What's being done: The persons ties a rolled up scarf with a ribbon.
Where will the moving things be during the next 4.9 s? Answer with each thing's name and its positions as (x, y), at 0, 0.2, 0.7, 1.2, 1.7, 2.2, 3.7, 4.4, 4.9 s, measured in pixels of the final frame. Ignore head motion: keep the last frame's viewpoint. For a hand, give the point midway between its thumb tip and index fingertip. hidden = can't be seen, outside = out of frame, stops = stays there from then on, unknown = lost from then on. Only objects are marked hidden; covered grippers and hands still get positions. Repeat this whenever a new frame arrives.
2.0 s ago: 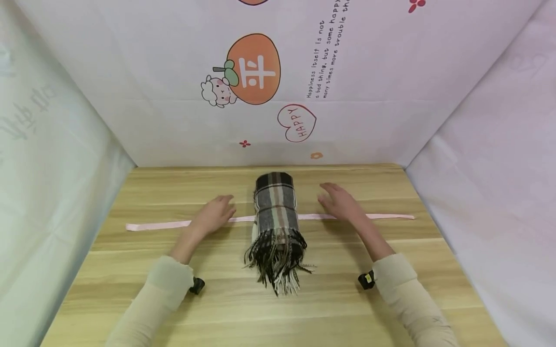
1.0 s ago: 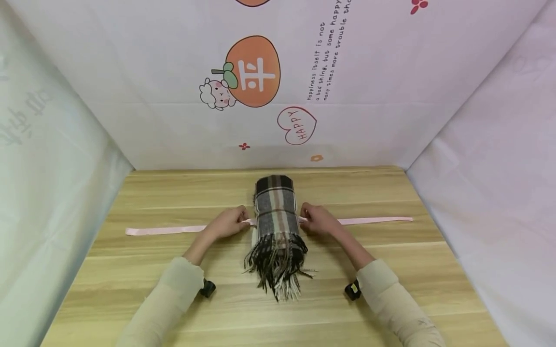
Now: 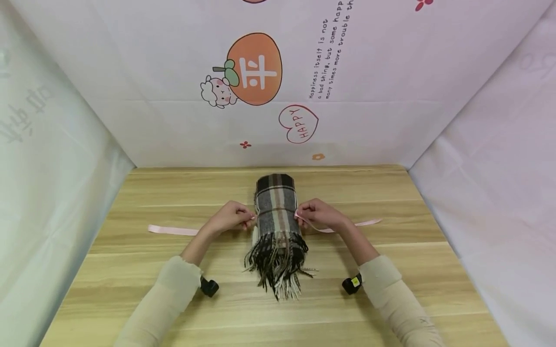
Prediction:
pink ribbon: (298, 217) (294, 213) (285, 208) (279, 204) (278, 202) (276, 202) (276, 207) stops
left hand: (259, 218) (265, 216) (269, 211) (274, 205) (278, 204) (282, 203) (279, 201) stops
right hand: (302, 217) (297, 214) (289, 209) (284, 204) (284, 201) (281, 203) (287, 206) (282, 209) (285, 202)

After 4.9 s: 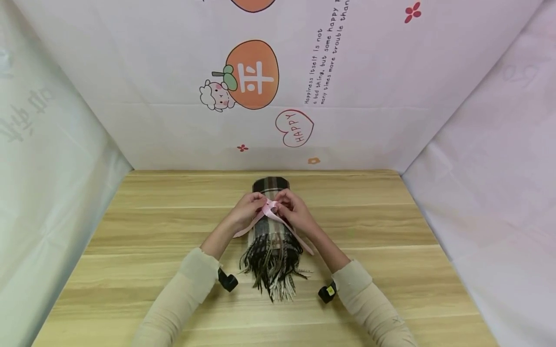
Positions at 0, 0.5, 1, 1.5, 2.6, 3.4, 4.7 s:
left hand: (273, 201) (269, 200) (266, 204) (249, 206) (206, 206) (256, 212) (258, 198)
right hand: (280, 203) (287, 197) (304, 187) (323, 187) (332, 196) (310, 218) (295, 189)

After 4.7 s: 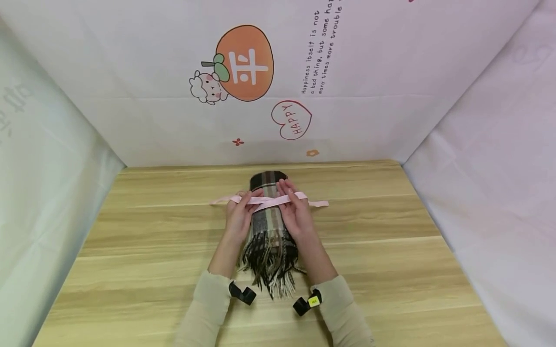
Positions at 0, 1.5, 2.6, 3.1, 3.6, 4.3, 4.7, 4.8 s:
left hand: (255, 195) (260, 191) (242, 204) (246, 202) (252, 196) (264, 193) stops
right hand: (293, 184) (294, 192) (310, 199) (314, 195) (310, 190) (293, 184) (285, 182) (281, 184)

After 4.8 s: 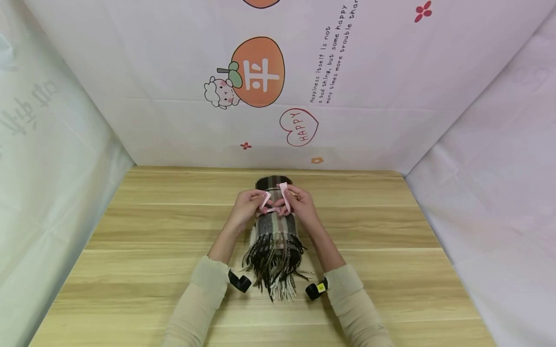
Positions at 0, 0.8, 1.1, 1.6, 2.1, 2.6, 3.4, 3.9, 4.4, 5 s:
pink ribbon: (275, 209) (272, 196) (274, 198) (276, 197) stops
right hand: (286, 187) (277, 191) (282, 194) (283, 194) (283, 189) (287, 193) (286, 200) (285, 194) (287, 192) (293, 188)

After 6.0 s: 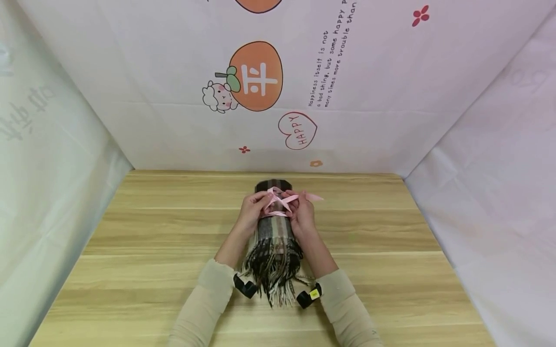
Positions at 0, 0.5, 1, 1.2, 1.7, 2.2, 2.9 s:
left hand: (279, 196) (274, 197) (283, 198) (285, 197) (276, 200) (270, 202) (271, 201)
right hand: (300, 190) (293, 186) (301, 191) (301, 192) (287, 195) (294, 193) (295, 194)

